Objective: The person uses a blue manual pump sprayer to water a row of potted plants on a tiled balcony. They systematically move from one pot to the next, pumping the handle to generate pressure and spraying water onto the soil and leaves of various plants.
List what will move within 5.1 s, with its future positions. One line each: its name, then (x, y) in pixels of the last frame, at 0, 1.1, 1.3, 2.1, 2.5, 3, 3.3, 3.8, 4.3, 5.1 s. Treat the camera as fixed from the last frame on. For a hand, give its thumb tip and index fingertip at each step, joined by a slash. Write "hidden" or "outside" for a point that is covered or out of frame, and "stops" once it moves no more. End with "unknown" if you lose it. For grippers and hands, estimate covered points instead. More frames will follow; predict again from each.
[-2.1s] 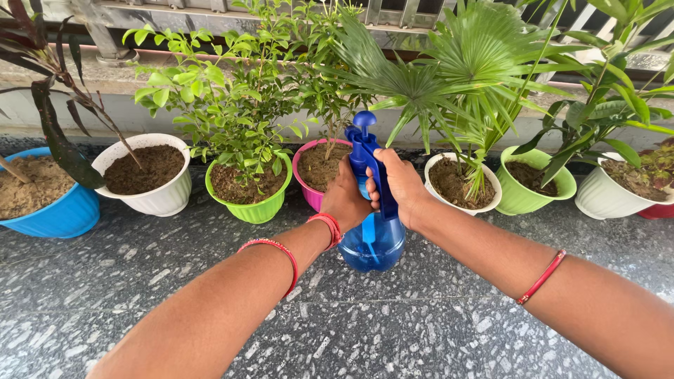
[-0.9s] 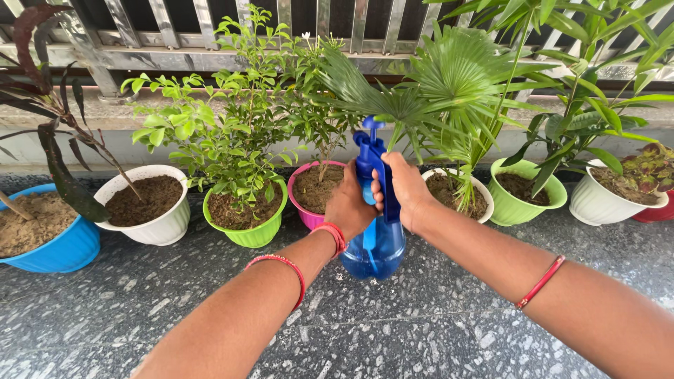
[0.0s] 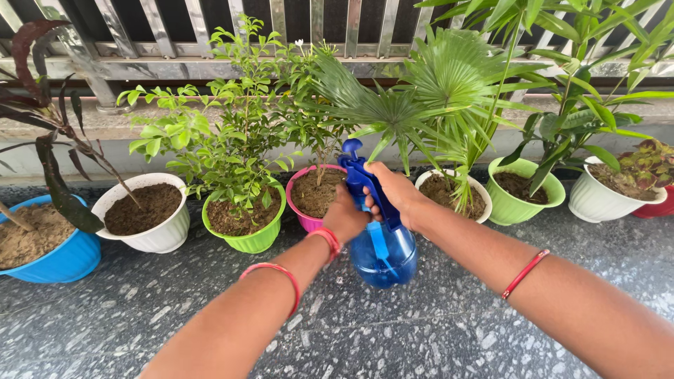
blue pump spray bottle: (375, 223) (390, 207) (384, 208) (341, 231) (349, 236) (356, 239) (362, 239) (390, 245) (406, 239) (380, 231)
left hand: (371, 212)/(353, 190) (380, 220)/(348, 196) (379, 210)/(347, 197) (356, 227)/(316, 198) (368, 230)/(327, 212) (373, 231)/(332, 212) (376, 229)/(343, 206) (402, 234)/(364, 212) (419, 231)/(366, 209) (402, 228)/(347, 213)
right hand: (368, 166)/(369, 192) (350, 176)/(366, 193) (343, 177)/(358, 196) (341, 154)/(342, 178) (344, 161)/(346, 185) (339, 166)/(343, 189) (339, 169)/(343, 188) (362, 173)/(367, 191) (375, 171)/(378, 187) (379, 153)/(379, 173)

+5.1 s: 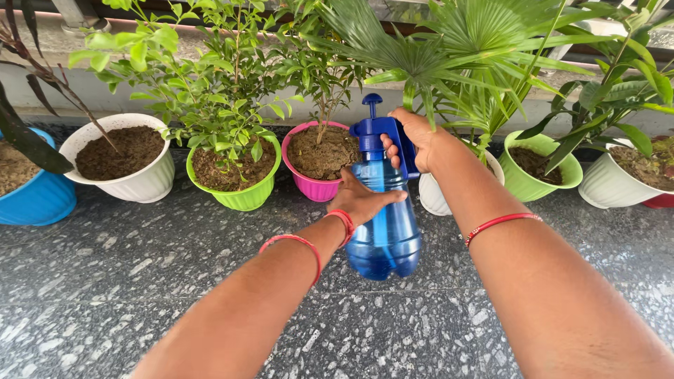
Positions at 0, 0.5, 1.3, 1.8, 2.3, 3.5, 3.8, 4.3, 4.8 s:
blue pump spray bottle: (380, 199) (367, 212) (356, 190) (361, 182) (366, 184) (386, 205) (379, 210) (377, 218) (366, 232)
left hand: (404, 198)/(346, 177) (391, 216)/(338, 184) (374, 200)/(328, 159) (380, 191)/(334, 149) (386, 191)/(335, 151) (408, 206)/(356, 181) (401, 212)/(342, 181) (395, 223)/(345, 190) (386, 235)/(337, 203)
right hand: (388, 114)/(386, 136) (392, 138)/(388, 154) (385, 111)/(380, 140) (396, 99)/(388, 128) (407, 98)/(393, 125) (407, 123)/(403, 146) (399, 130)/(395, 151) (393, 136)/(388, 164) (380, 158)/(379, 177)

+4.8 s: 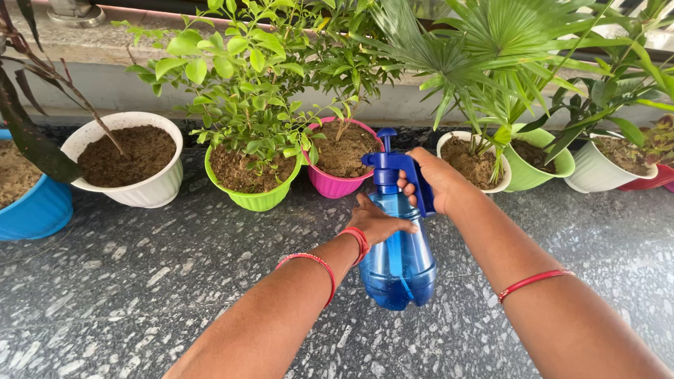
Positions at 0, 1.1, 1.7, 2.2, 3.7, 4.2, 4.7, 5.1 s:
blue pump spray bottle: (394, 227) (396, 225) (400, 224) (396, 206) (421, 183) (391, 182) (394, 191) (393, 197)
left hand: (416, 230)/(358, 200) (417, 233)/(371, 202) (418, 228)/(371, 200) (408, 217)/(359, 193) (414, 180)/(383, 157) (387, 185)/(355, 149) (388, 193)/(359, 159) (391, 202)/(362, 166)
right hand: (405, 154)/(406, 173) (419, 151)/(414, 176) (411, 146)/(407, 176) (406, 143)/(403, 169) (413, 136)/(414, 158) (396, 130)/(390, 156) (398, 138)/(392, 163) (402, 140)/(396, 169)

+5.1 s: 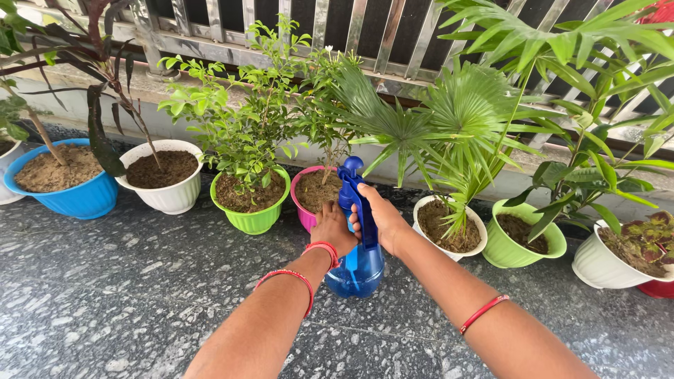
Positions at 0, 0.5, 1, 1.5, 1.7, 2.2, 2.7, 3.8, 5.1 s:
blue pump spray bottle: (354, 236) (355, 235) (354, 220) (349, 206) (349, 211) (339, 226) (319, 222) (452, 218) (456, 183)
left hand: (356, 242)/(337, 206) (358, 240)/(339, 208) (353, 223)/(340, 194) (349, 213)/(336, 180) (349, 216)/(335, 189) (338, 224)/(327, 199) (319, 224)/(306, 195) (472, 215)/(422, 160) (385, 202)/(394, 215)
right hand: (361, 185)/(355, 209) (361, 183)/(356, 208) (360, 172)/(353, 199) (351, 163)/(346, 189) (350, 166)/(346, 192) (340, 172)/(337, 200) (319, 175)/(315, 202) (460, 149)/(455, 182) (550, 113)/(512, 147)

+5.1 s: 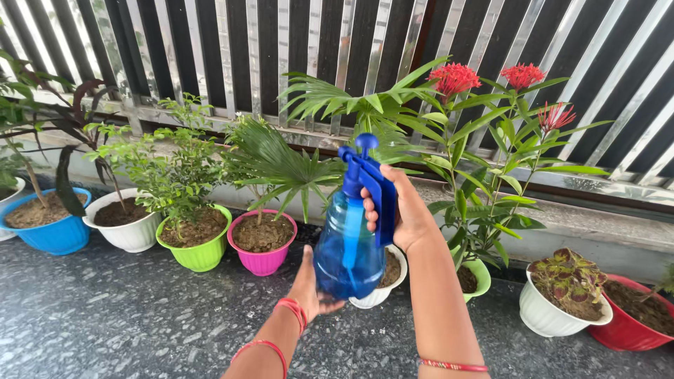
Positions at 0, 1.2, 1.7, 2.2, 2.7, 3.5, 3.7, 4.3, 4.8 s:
blue pump spray bottle: (353, 227) (313, 234) (329, 240) (345, 251) (367, 237) (375, 242) (385, 246) (407, 251) (391, 242)
left hand: (306, 247)/(326, 261) (295, 259)/(329, 255) (299, 255)/(316, 269) (311, 259)/(318, 274) (317, 238)/(337, 255) (331, 242)/(351, 268) (347, 249)/(359, 268) (364, 257)/(372, 271) (347, 246)/(356, 259)
right hand: (385, 166)/(368, 193) (299, 173)/(298, 195) (339, 181)/(331, 196) (370, 192)/(358, 214) (421, 180)/(403, 200) (436, 176)/(418, 203) (445, 181)/(427, 207) (477, 187)/(462, 207) (455, 187)/(438, 209)

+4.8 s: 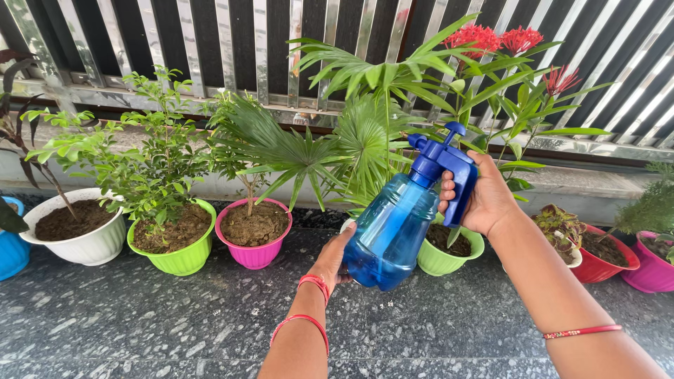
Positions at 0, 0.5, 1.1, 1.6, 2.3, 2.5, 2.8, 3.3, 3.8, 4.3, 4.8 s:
blue pump spray bottle: (401, 214) (392, 217) (396, 216) (393, 205) (396, 209) (390, 206) (386, 194) (378, 173) (423, 161) (413, 161) (408, 165)
left hand: (353, 223)/(357, 234) (346, 225)/(351, 238) (350, 222)/(352, 234) (343, 212)/(338, 223) (343, 214)/(346, 234) (340, 215)/(348, 232) (338, 207)/(359, 214) (329, 190)/(351, 193) (354, 178)/(372, 180) (349, 181)/(369, 181) (351, 189)/(372, 186)
right hand: (469, 151)/(453, 175) (459, 154)/(442, 179) (464, 154)/(449, 176) (464, 144)/(447, 171) (461, 138)/(444, 165) (449, 133)/(430, 162) (425, 128)/(406, 154) (411, 106)/(393, 138) (522, 79)/(479, 125) (497, 81)/(461, 128) (459, 104)/(439, 134)

